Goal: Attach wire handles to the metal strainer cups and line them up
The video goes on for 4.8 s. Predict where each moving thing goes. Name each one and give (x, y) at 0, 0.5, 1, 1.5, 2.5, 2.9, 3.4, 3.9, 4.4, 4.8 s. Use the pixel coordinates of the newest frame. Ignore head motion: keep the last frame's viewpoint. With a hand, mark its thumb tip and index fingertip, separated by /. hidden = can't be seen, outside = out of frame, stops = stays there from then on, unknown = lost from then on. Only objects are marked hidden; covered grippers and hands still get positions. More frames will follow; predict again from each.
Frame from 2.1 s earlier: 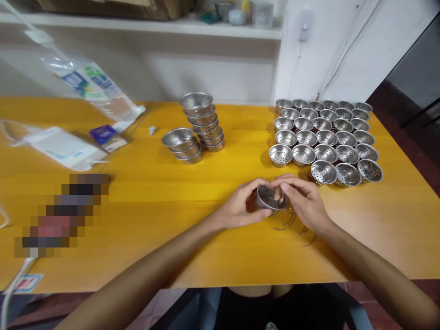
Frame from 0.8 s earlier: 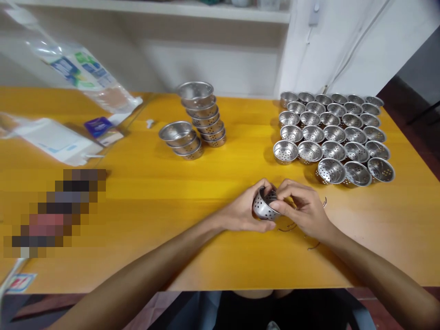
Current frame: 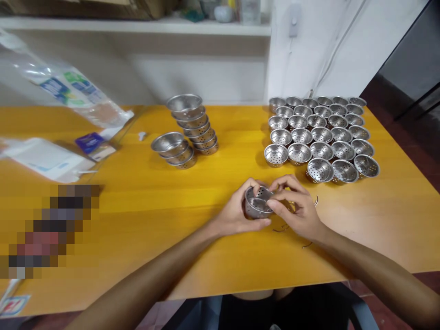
perforated metal strainer cup: (258, 203) (263, 191) (293, 170) (296, 174) stops
perforated metal strainer cup: (168, 144) (168, 144) (168, 144) (168, 144) (170, 146) (170, 145) (232, 172) (261, 200) (262, 204) (259, 203)
curved wire handle: hidden hidden hidden hidden (262, 222) (265, 212) (271, 197) (272, 190) stops
left hand: (272, 224)/(257, 199) (267, 201)/(262, 187) (296, 183)/(298, 160) (295, 187)/(298, 161) (201, 151)/(190, 161) (189, 149)/(172, 154) (242, 183)/(222, 161) (268, 220)/(261, 183) (272, 226)/(266, 187) (269, 221)/(268, 186)
right hand: (269, 202)/(268, 206) (282, 184)/(281, 193) (251, 230)/(262, 219) (251, 233)/(263, 233) (274, 213)/(270, 216) (271, 213)/(272, 217) (280, 200)/(270, 192) (280, 194)/(273, 190) (281, 191)/(274, 194) (281, 194)/(275, 198)

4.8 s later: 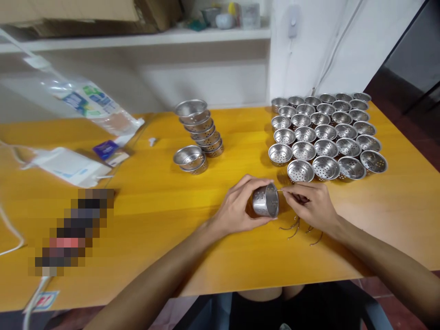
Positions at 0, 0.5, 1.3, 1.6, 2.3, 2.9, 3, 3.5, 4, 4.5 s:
perforated metal strainer cup: (265, 201) (268, 210) (274, 207) (268, 208) (267, 209) (267, 190) (264, 184) (278, 173) stops
curved wire handle: (279, 190) (276, 196) (279, 203) (274, 203) (271, 204) hidden hidden hidden hidden hidden
left hand: (276, 218)/(273, 184) (272, 218)/(273, 203) (277, 226)/(279, 205) (273, 226)/(279, 204) (283, 228)/(280, 205) (272, 204)/(280, 182) (270, 196)/(278, 175) (280, 186)/(281, 161) (224, 154)/(199, 125) (207, 156)/(187, 146)
right hand: (286, 191)/(281, 195) (284, 199)/(276, 200) (279, 200)/(273, 203) (272, 208)/(281, 211) (268, 213)/(279, 216) (286, 195)/(283, 190) (287, 205)/(280, 207) (275, 219)/(275, 224) (286, 210)/(282, 205) (293, 203)/(290, 207)

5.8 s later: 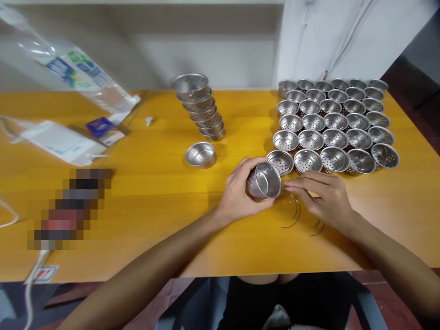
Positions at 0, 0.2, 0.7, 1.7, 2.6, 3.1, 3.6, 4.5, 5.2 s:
perforated metal strainer cup: (263, 182) (263, 181) (265, 186) (275, 202) (273, 198) (272, 196) (272, 196) (271, 197) (273, 189)
left hand: (272, 192)/(268, 162) (272, 191)/(269, 161) (273, 195)/(275, 166) (284, 212)/(286, 190) (289, 215)/(284, 191) (287, 214)/(282, 191) (283, 213)/(279, 190) (279, 209)/(274, 193) (284, 202)/(290, 179)
right hand: (292, 185)/(284, 188) (299, 181)/(285, 186) (292, 183)/(286, 186) (288, 182)/(281, 179) (291, 198)/(283, 199) (284, 199)/(290, 210) (277, 203)/(292, 211) (274, 201)/(294, 210) (284, 187)/(285, 173)

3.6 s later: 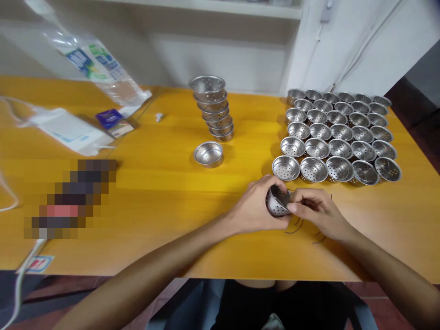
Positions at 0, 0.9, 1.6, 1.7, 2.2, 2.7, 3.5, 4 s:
perforated metal strainer cup: (278, 201) (277, 202) (281, 194) (283, 195) (275, 100) (279, 101) (284, 102) (284, 102)
curved wire handle: (285, 196) (285, 193) (293, 190) (295, 190) hidden hidden hidden hidden
left hand: (288, 219)/(285, 195) (284, 214)/(281, 198) (290, 208)/(299, 185) (289, 205)/(304, 185) (281, 107)/(279, 86) (280, 110)/(282, 90) (263, 88)/(268, 73) (227, 105)/(218, 101)
right hand: (284, 208)/(298, 217) (282, 206)/(300, 216) (293, 193)/(293, 179) (294, 190)/(295, 176) (284, 213)/(281, 217) (280, 211)/(278, 214) (283, 212)/(279, 212) (284, 215)/(277, 216)

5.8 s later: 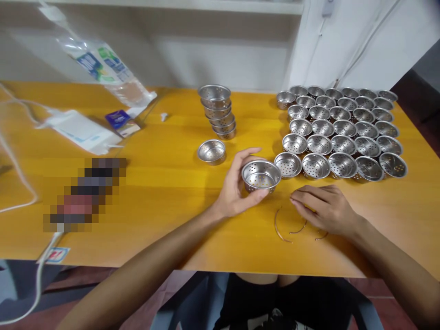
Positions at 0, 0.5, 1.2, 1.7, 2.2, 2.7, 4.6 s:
perforated metal strainer cup: (261, 176) (276, 196) (281, 204) (283, 209) (278, 199) (275, 204) (274, 109)
curved wire handle: (290, 200) (289, 185) (291, 187) (289, 194) (287, 196) (283, 198) hidden
left hand: (270, 195)/(262, 151) (284, 214)/(292, 175) (287, 217)/(299, 183) (288, 219)/(293, 199) (288, 217)/(287, 192) (288, 220)/(283, 200) (278, 119)/(271, 93)
right hand: (295, 200)/(290, 201) (294, 189)/(287, 184) (295, 189)/(290, 191) (293, 191)/(292, 191) (296, 200)/(286, 198) (279, 213)/(292, 215) (289, 206)/(281, 208)

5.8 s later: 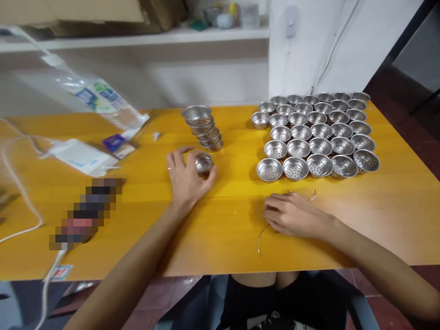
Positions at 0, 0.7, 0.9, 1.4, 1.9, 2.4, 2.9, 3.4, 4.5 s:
perforated metal strainer cup: (202, 164) (244, 173) (239, 173) (240, 177) (247, 184) (239, 181) (238, 181) (242, 186) (238, 185)
curved wire handle: (260, 236) (250, 223) (248, 218) (251, 212) (252, 211) (252, 212) (250, 224) (250, 226) (235, 246)
left hand: (216, 167)/(205, 154) (258, 189)/(244, 157) (252, 191)/(239, 161) (251, 194)/(244, 165) (255, 201)/(252, 170) (250, 200)/(244, 165) (249, 202)/(244, 167) (250, 200)/(247, 170) (253, 193)/(243, 169)
right hand: (268, 221)/(269, 221) (263, 232)/(260, 229) (258, 230)/(259, 230) (259, 229)/(256, 229) (258, 228)/(257, 228) (259, 228)/(258, 230) (259, 227)/(258, 229) (255, 240)/(253, 239) (249, 238)/(247, 238)

